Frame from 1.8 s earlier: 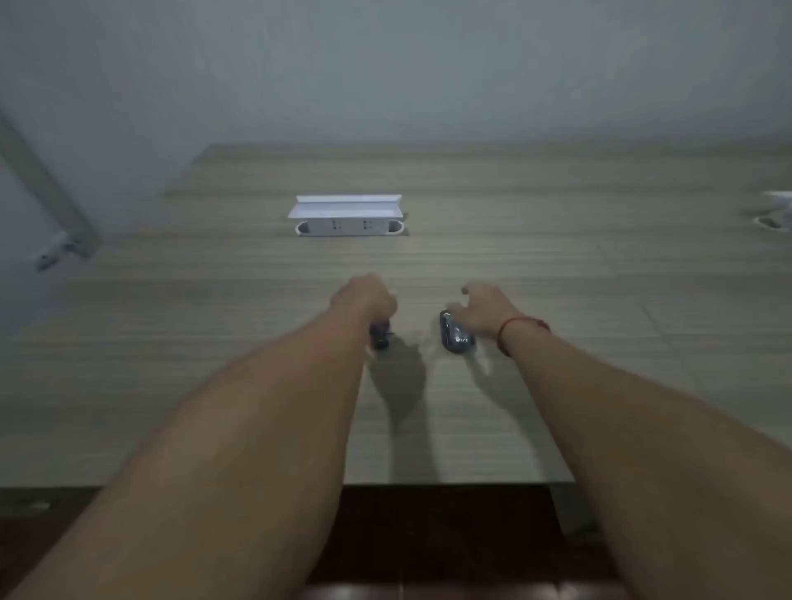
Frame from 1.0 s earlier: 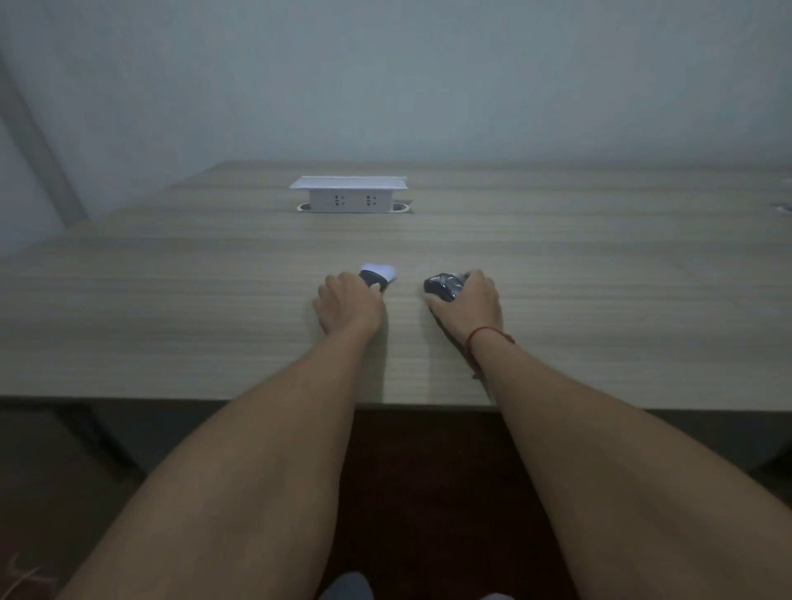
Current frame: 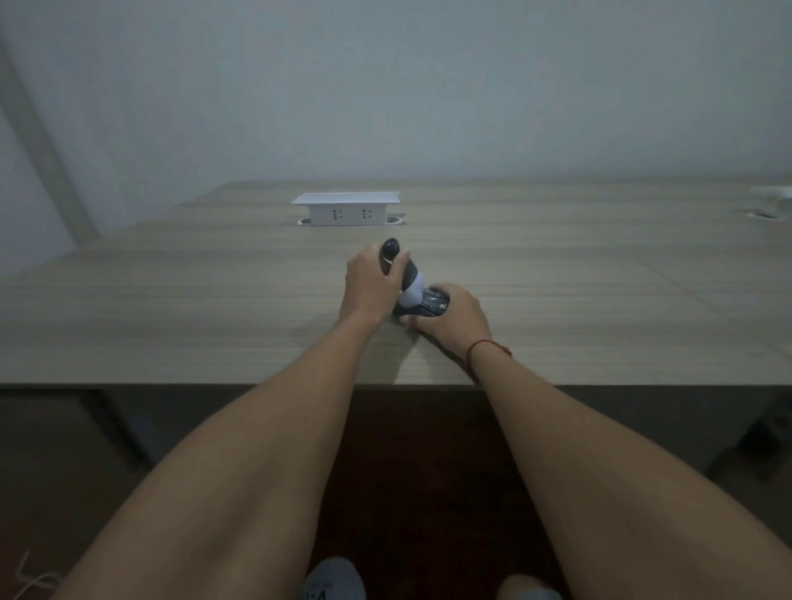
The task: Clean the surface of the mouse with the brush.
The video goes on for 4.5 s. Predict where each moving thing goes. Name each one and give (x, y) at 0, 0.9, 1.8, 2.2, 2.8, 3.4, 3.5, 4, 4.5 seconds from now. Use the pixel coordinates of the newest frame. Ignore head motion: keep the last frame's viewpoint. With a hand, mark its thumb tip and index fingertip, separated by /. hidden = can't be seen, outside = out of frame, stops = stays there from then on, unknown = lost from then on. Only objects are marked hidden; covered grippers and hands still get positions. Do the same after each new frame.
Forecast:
black-handled brush with white bristles: (403, 272) (378, 291) (379, 262) (372, 286) (384, 272) (392, 267) (412, 273) (403, 278) (390, 286)
left hand: (405, 247)/(392, 266) (379, 273)/(364, 281) (375, 241)/(365, 250) (370, 265)/(356, 271) (379, 252)/(370, 265) (390, 247)/(382, 266) (408, 253)/(397, 267) (398, 261)/(389, 273) (387, 271)/(379, 282)
right hand: (397, 322)/(420, 298) (406, 321)/(425, 296) (402, 324)/(428, 282) (402, 325)/(426, 283) (404, 321)/(426, 296) (406, 316)/(428, 298) (407, 316)/(428, 302) (402, 316)/(431, 302) (402, 300)/(431, 302)

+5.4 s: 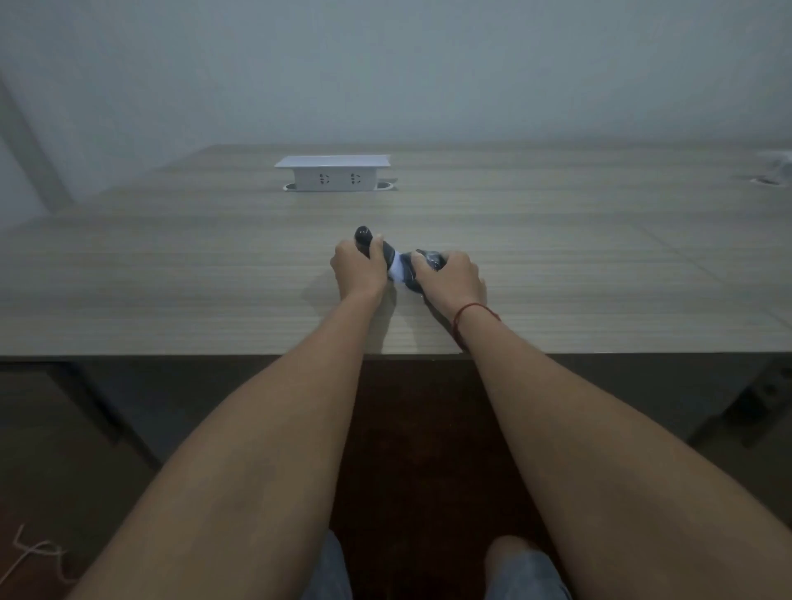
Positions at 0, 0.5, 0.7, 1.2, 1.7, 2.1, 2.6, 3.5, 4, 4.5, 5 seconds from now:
black-handled brush with white bristles: (381, 251) (379, 257) (363, 245) (367, 256) (366, 248) (375, 248) (356, 250) (361, 250) (360, 248) (357, 253) (363, 248)
dark glossy computer mouse: (423, 268) (420, 269) (418, 265) (411, 270) (405, 276) (408, 275) (400, 275) (412, 269) stops
left hand: (376, 233)/(367, 245) (377, 242)/(368, 251) (354, 227)/(351, 241) (368, 235)/(361, 245) (369, 232)/(361, 242) (380, 232)/(370, 241) (356, 235)/(351, 244) (355, 227)/(353, 241) (364, 226)/(356, 237) (357, 234)/(348, 244) (364, 226)/(358, 240)
right hand: (414, 251)/(421, 271) (413, 254)/(424, 264) (390, 259)/(421, 266) (391, 286)/(420, 260) (400, 294)/(416, 260) (400, 293)/(414, 260) (401, 291)/(415, 257) (407, 263)/(426, 261) (396, 268)/(408, 275) (379, 277)/(427, 252) (377, 285)/(415, 265)

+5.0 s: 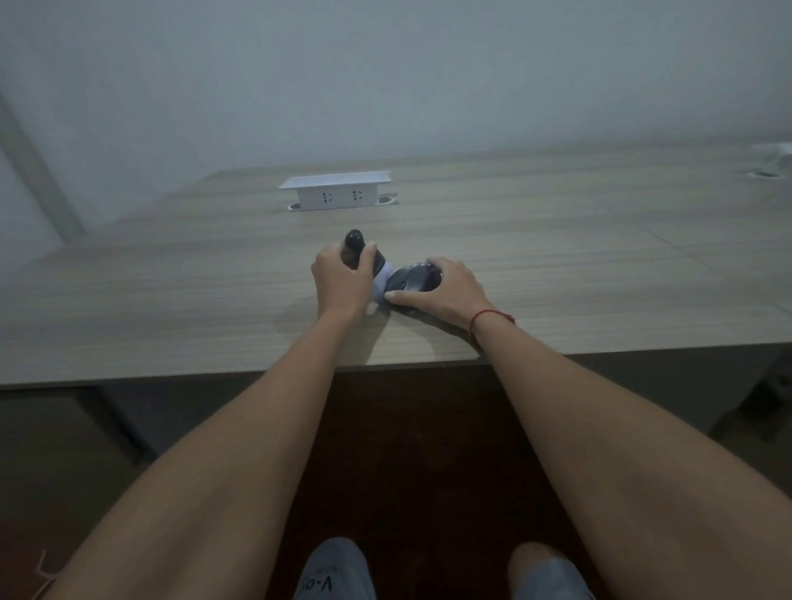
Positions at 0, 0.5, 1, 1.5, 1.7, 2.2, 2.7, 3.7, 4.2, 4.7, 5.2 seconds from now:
black-handled brush with white bristles: (370, 261) (373, 264) (379, 272) (379, 263) (385, 238) (382, 250) (367, 249) (369, 268) (367, 271) (366, 268) (377, 266)
left hand: (370, 240)/(365, 253) (379, 245)/(370, 255) (384, 256)/(378, 261) (385, 249)/(373, 259) (390, 221)/(383, 234) (386, 232)/(378, 245) (372, 226)/(364, 242) (372, 251)/(365, 270) (371, 253)/(365, 269) (369, 253)/(363, 267) (384, 250)/(376, 261)
right hand: (385, 296)/(421, 275) (381, 297)/(414, 282) (384, 299)/(419, 267) (384, 299)/(420, 263) (386, 300)/(416, 270) (388, 303)/(418, 273) (394, 303)/(411, 275) (406, 292)/(418, 266) (413, 291)/(423, 266) (416, 288)/(434, 269) (413, 269)/(427, 274)

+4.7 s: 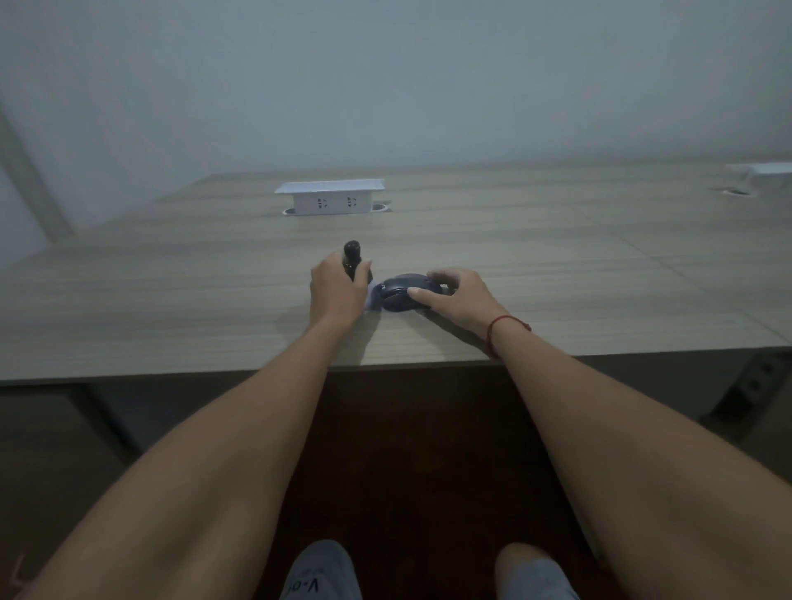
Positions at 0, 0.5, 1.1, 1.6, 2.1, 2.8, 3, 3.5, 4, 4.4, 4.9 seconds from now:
black-handled brush with white bristles: (361, 272) (372, 270) (398, 255) (396, 247) (382, 248) (403, 254) (377, 268) (377, 269) (371, 264) (394, 253) (399, 252)
left hand: (364, 257)/(358, 271) (379, 255)/(370, 266) (405, 238)/(397, 249) (403, 231)/(394, 244) (387, 228)/(380, 244) (410, 238)/(399, 241) (387, 255)/(375, 262) (383, 257)/(374, 266) (378, 251)/(370, 261) (402, 239)/(392, 247) (404, 236)/(394, 242)
right hand: (410, 292)/(427, 274) (407, 274)/(419, 280) (386, 311)/(414, 292) (390, 306)/(420, 289) (389, 300)/(425, 275) (384, 295)/(414, 289) (383, 297)/(417, 274) (380, 296)/(413, 271) (382, 295)/(409, 269) (386, 295)/(406, 272) (382, 296)/(405, 283)

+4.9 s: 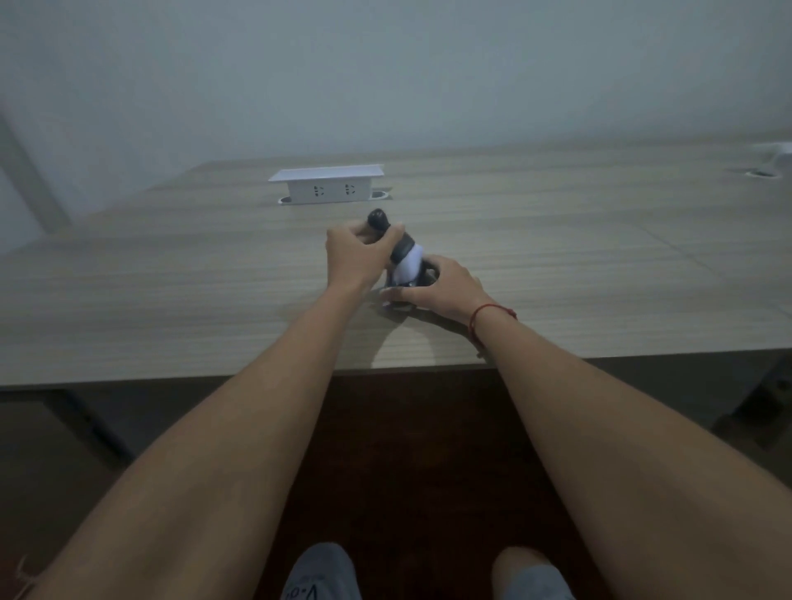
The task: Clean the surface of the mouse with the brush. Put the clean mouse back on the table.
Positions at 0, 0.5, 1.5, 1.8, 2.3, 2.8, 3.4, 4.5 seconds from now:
black-handled brush with white bristles: (397, 244) (400, 244) (369, 262) (365, 270) (365, 272) (365, 264) (385, 245) (356, 263)
left hand: (403, 227)/(392, 233) (412, 236)/(397, 236) (365, 245)/(360, 253) (362, 255)/(355, 261) (364, 254)/(357, 265) (362, 251)/(359, 258) (390, 229)/(379, 239) (358, 247)/(346, 259)
right hand: (378, 292)/(405, 277) (378, 293)/(425, 257) (401, 270)/(408, 263) (398, 269)/(411, 256) (397, 268)/(412, 256) (399, 272)/(413, 267) (393, 276)/(429, 247) (388, 273)/(430, 245)

